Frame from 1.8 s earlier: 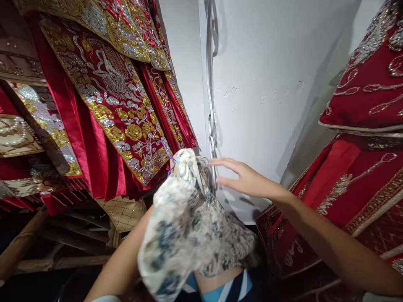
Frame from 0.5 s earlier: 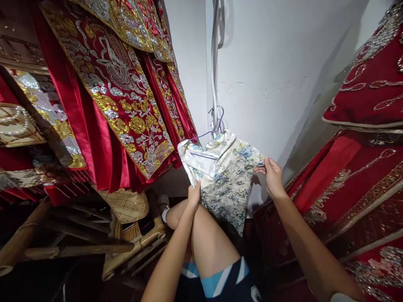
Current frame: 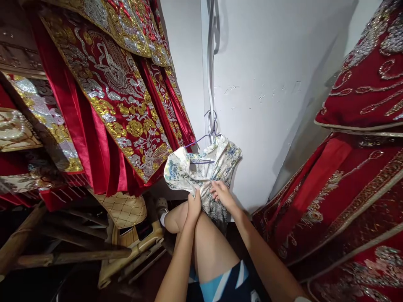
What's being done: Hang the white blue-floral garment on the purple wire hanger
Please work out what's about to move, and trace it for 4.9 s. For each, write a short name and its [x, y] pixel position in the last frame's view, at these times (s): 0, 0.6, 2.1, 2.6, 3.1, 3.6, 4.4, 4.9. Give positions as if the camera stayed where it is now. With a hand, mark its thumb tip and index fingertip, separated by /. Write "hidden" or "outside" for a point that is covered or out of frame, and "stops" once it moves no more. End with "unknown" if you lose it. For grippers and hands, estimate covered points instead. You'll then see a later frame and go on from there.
white blue-floral garment: [207, 178] [205, 178] [216, 180] [211, 173] [214, 176] [208, 180] [245, 218] [241, 220]
left hand: [199, 188]/[200, 192] [197, 193]/[200, 197] [219, 204]/[223, 206] [211, 201]/[215, 200] [211, 149]/[214, 149] [161, 156]/[168, 161] [238, 208]/[244, 200] unknown
right hand: [211, 183]/[212, 188] [206, 186]/[209, 191] [222, 187]/[226, 198] [222, 136]/[224, 142] [215, 148]/[217, 154] [216, 188]/[219, 194] unknown

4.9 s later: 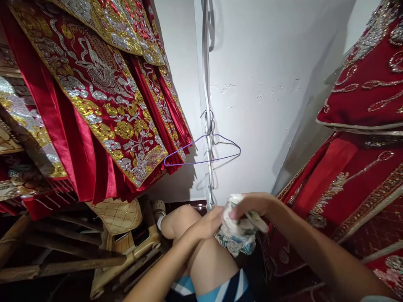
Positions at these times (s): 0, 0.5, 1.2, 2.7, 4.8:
white blue-floral garment: [238, 228] [211, 188] [211, 190] [225, 184] [219, 184]
purple wire hanger: [204, 149] [204, 149] [204, 149] [214, 139] [199, 135]

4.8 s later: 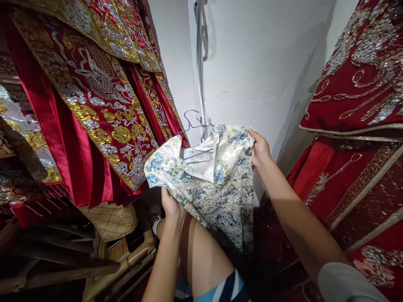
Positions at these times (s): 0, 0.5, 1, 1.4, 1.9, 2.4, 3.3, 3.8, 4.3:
white blue-floral garment: [214, 186] [216, 190] [203, 187] [205, 189] [207, 186] [207, 186] [204, 182] [203, 182] [209, 185]
purple wire hanger: [194, 138] [202, 151] stops
left hand: [163, 180]/[170, 170] [187, 194]/[189, 189] [195, 202]/[197, 201] [203, 210]/[196, 204] [209, 211]/[210, 213] [211, 211]/[212, 213] [209, 211]/[211, 213] [218, 216]/[218, 221] [204, 150]/[207, 150]

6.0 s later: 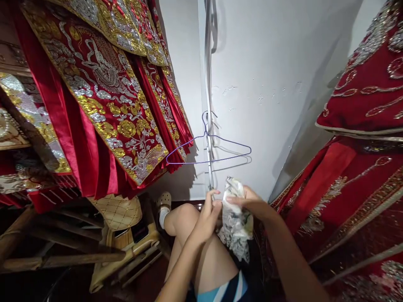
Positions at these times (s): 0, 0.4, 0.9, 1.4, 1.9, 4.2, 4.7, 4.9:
white blue-floral garment: [236, 220] [230, 203] [231, 212] [214, 206] [204, 187] [221, 176] [168, 238] [165, 232]
purple wire hanger: [208, 148] [208, 148] [208, 148] [208, 148] [208, 148] [200, 131] [150, 183] [163, 180]
left hand: [218, 199]/[218, 193] [223, 232]/[227, 213] [223, 216]/[221, 205] [194, 204]/[186, 210] [178, 180]/[173, 183] [185, 139]/[180, 148] [157, 134]/[174, 153] [186, 140]/[198, 151]
right hand: [224, 205]/[225, 205] [225, 173]/[227, 174] [234, 187]/[229, 185] [222, 160]/[219, 152] [225, 157]/[230, 165] [258, 121]/[245, 131] [210, 160]/[207, 151] [226, 156]/[223, 164]

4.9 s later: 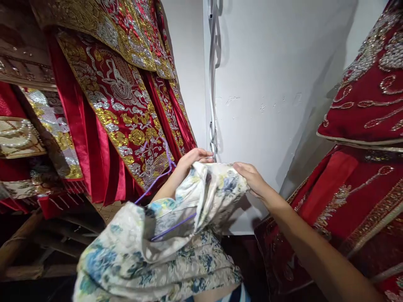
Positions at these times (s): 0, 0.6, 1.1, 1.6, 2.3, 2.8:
white blue-floral garment: [173, 239] [222, 189] [213, 187] [210, 184] [214, 186] [219, 188]
purple wire hanger: [171, 186] [212, 153] stops
left hand: [194, 148]/[205, 158] [200, 186]/[197, 184] [196, 196]/[195, 197] [204, 203]/[207, 209] [210, 212]/[199, 205] [223, 211]/[224, 215]
right hand: [232, 163]/[228, 171] [260, 156]/[255, 159] [260, 178]/[256, 174] [208, 196]/[209, 205] [221, 209]/[225, 221] [223, 208]/[227, 219]

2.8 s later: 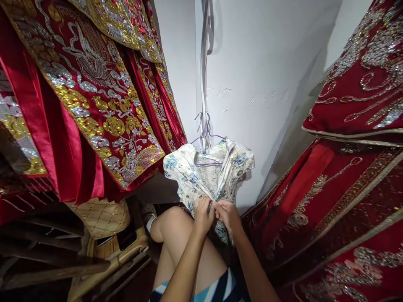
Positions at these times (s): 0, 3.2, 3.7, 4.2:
white blue-floral garment: [209, 183] [223, 225] [213, 194] [195, 187]
left hand: [213, 205]/[214, 208] [219, 217]/[216, 206] [182, 199]/[174, 201] [164, 163]/[162, 169]
right hand: [213, 202]/[217, 213] [218, 219]/[215, 207] [234, 156]/[233, 157] [219, 164]/[225, 170]

